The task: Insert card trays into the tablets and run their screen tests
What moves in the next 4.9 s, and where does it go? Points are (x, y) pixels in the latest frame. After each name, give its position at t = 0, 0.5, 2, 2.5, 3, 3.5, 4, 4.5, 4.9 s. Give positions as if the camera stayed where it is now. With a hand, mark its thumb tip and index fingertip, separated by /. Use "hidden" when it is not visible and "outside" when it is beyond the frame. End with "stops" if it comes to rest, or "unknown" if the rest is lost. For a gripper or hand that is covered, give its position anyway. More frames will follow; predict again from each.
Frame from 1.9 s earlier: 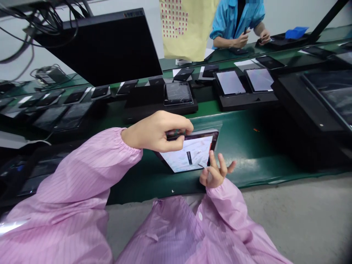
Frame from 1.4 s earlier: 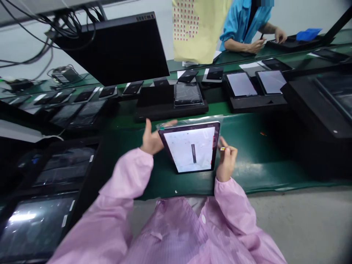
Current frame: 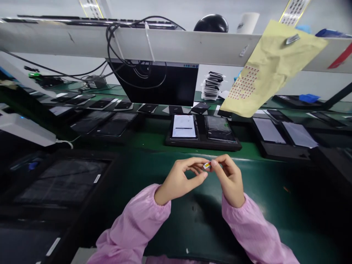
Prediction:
tablet with lit screen: (184, 126) (184, 126) (200, 129) (203, 131) (208, 132) (224, 167) (235, 172) (240, 175) (239, 178)
small card tray with gold chip: (207, 166) (211, 168) hidden hidden hidden (238, 172) (234, 179) (230, 188) (226, 195)
left hand: (207, 174)/(211, 164) (209, 170)/(210, 170) (189, 117)/(186, 117) (193, 117)/(191, 117) (193, 112)/(193, 109) (199, 144)/(200, 137) (206, 149)/(214, 144) (226, 158)/(240, 162) (232, 163)/(239, 166)
right hand: (212, 163)/(211, 167) (214, 171)/(213, 171) unknown

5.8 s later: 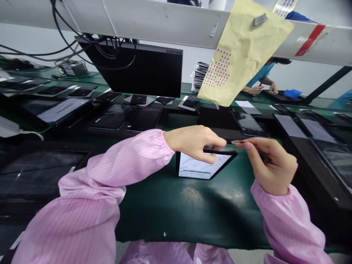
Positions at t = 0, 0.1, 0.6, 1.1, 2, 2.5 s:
tablet with lit screen: (203, 164) (203, 163) (198, 161) (195, 161) (199, 160) (201, 159)
small card tray with gold chip: (237, 142) (235, 143) (203, 141) (200, 143) hidden hidden
left hand: (212, 155)/(211, 154) (213, 153)/(211, 149) (196, 137)/(194, 136) (191, 140)/(192, 143) (193, 141)/(193, 141) (194, 136)/(192, 138)
right hand: (245, 147)/(246, 144) (243, 146)/(243, 144) (209, 140)/(209, 141) (206, 142)/(209, 148) (202, 142)/(206, 145) (203, 142)/(205, 145)

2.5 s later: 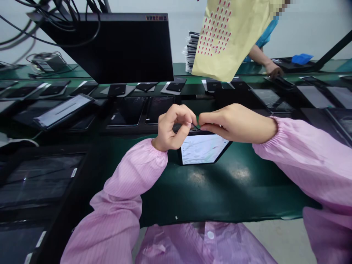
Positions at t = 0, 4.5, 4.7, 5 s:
tablet with lit screen and white labels: (63, 111) (172, 182) (200, 198) (205, 195)
small card tray with gold chip: hidden (214, 164) (224, 172) (221, 171)
left hand: (192, 122)/(190, 124) (188, 205)/(165, 195) (227, 252)/(220, 231) (176, 178)/(176, 172)
right hand: (203, 127)/(206, 131) (220, 166)/(217, 168) (228, 172)/(225, 175) (227, 172)/(224, 173)

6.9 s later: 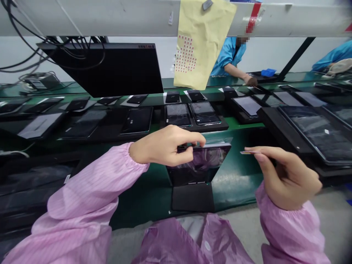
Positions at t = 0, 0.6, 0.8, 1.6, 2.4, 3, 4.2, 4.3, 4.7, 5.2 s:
small card tray with gold chip: (246, 153) (244, 172) (224, 185) hidden (204, 180) (199, 185) (201, 172) (201, 172) (217, 178) (234, 142)
left hand: (188, 148)/(203, 149) (193, 147)/(202, 147) (202, 147)/(200, 148) (193, 146)/(201, 150) (199, 141)/(198, 144) (193, 139)/(198, 143) (193, 144)/(200, 150) (191, 142)/(198, 149) (204, 150)/(201, 153) (204, 160)/(198, 160)
right hand: (253, 157)/(255, 153) (246, 171)/(245, 174) (225, 188)/(226, 192) (223, 189)/(226, 193) (208, 183)/(207, 186) (203, 188)/(201, 193) (207, 175)/(205, 179) (206, 174)/(205, 178) (223, 178)/(221, 187) (239, 144)/(231, 139)

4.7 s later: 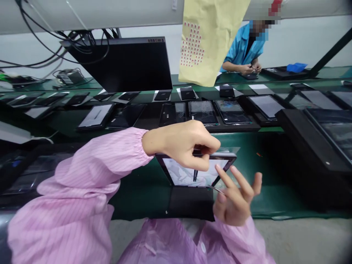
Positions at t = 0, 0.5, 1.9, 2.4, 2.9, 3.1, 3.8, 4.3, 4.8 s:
tablet with lit screen and white labels: (195, 169) (200, 177) hidden hidden (193, 156) (189, 159) (185, 167) (184, 168) (182, 165)
small card tray with gold chip: (217, 189) (240, 152) (189, 121) (199, 117) (214, 101) (215, 120) (195, 147) (183, 152) (182, 152)
left hand: (203, 156)/(199, 160) (200, 170)/(193, 168) unknown
right hand: (224, 191)/(220, 199) (245, 155)/(236, 147) (188, 121)/(188, 119) (197, 117)/(198, 116) (217, 98)/(218, 102) (218, 117)/(218, 117) (201, 144)/(200, 147) (188, 152)/(186, 155) (189, 151)/(187, 161)

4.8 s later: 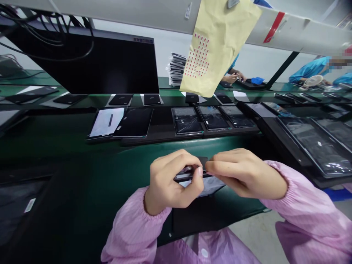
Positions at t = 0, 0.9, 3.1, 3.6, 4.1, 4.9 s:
tablet with lit screen and white labels: (199, 183) (199, 180) (104, 127) (108, 127) stops
tablet with lit screen: (107, 122) (107, 122) (107, 122) (107, 122) (138, 105) (190, 198)
small card tray with gold chip: (205, 172) hidden (154, 119) (184, 117) (190, 116) (202, 179)
left hand: (199, 167)/(204, 172) (194, 159)/(197, 165) (75, 126)/(82, 127) unknown
right hand: (215, 171)/(212, 181) (206, 165)/(211, 172) (154, 117)/(160, 124) (184, 113)/(185, 117) (191, 114)/(193, 119) (205, 178)/(205, 183)

